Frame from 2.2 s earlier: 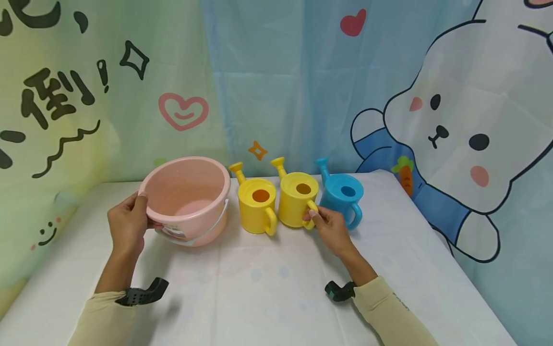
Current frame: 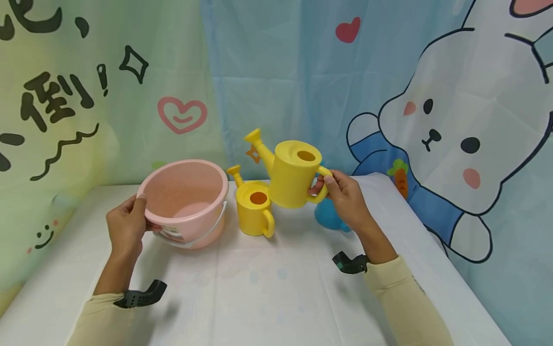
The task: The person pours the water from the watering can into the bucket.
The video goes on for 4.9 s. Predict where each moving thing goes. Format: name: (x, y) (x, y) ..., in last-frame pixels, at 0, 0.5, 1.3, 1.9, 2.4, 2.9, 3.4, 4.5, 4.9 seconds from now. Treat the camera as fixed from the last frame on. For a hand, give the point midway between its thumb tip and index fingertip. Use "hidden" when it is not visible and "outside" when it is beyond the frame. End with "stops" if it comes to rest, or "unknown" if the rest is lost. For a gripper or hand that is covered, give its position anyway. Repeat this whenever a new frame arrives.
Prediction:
yellow watering can: (294, 175) (282, 177) (265, 186) (259, 187) (258, 186) (259, 182) (255, 179) (253, 175) (251, 174)
right hand: (326, 180) (317, 177) (299, 180) (291, 179) (288, 176) (284, 168) (277, 160) (269, 154) (265, 153)

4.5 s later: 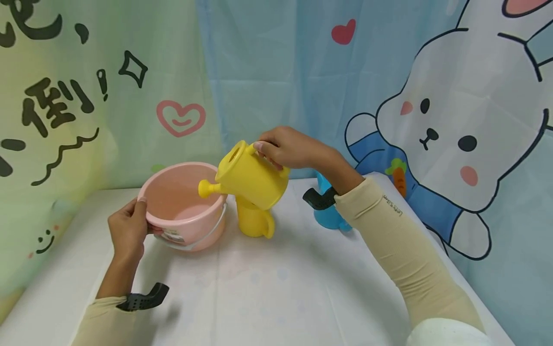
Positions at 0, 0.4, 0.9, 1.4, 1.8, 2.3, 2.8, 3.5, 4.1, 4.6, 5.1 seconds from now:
yellow watering can: (252, 176) (251, 175) (250, 173) (247, 170) (247, 170) (246, 170) (245, 168) stops
right hand: (268, 155) (264, 154) (259, 150) (255, 148) (253, 148) (251, 147) (250, 146) (250, 146) (249, 145) (245, 144) (243, 145)

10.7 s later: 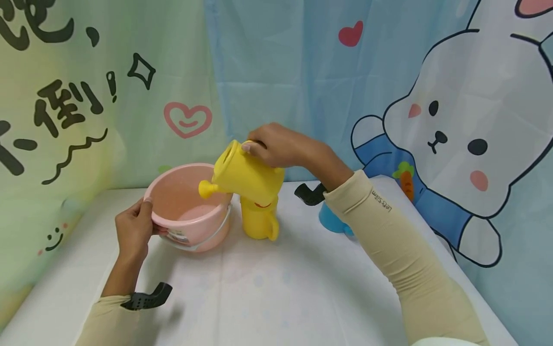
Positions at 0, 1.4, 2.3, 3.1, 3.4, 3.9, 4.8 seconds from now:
yellow watering can: (248, 174) (257, 180) (270, 177) (291, 166) (294, 168) (300, 174) (296, 199)
right hand: (260, 155) (281, 162) (302, 168) (319, 172) (320, 177) (321, 184) (313, 205)

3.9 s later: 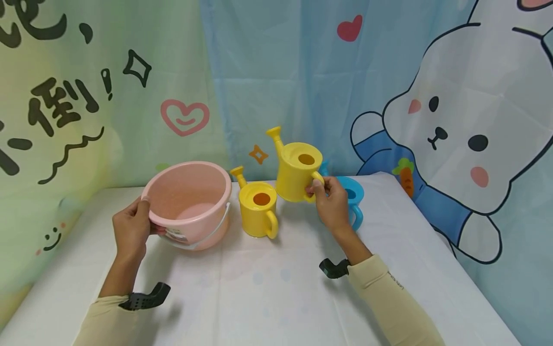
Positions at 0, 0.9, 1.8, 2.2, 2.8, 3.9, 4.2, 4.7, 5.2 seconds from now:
yellow watering can: (299, 172) (294, 197) (295, 203) stops
right hand: (320, 181) (312, 203) (314, 212) (317, 209) (354, 205) (356, 213) (357, 213) (361, 212) (363, 205)

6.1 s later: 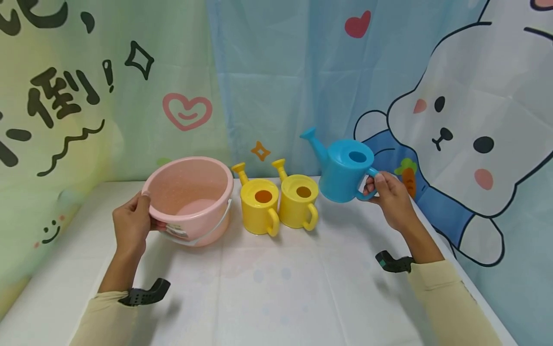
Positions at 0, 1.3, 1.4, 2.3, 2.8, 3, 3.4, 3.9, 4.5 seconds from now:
blue watering can: (346, 171) (309, 167) (307, 167) (281, 168) (276, 173) (273, 174) (269, 176) (269, 173) (266, 169)
right hand: (374, 181) (345, 166) (343, 165) (315, 159) (308, 160) (305, 160) (298, 162) (295, 158) (287, 153)

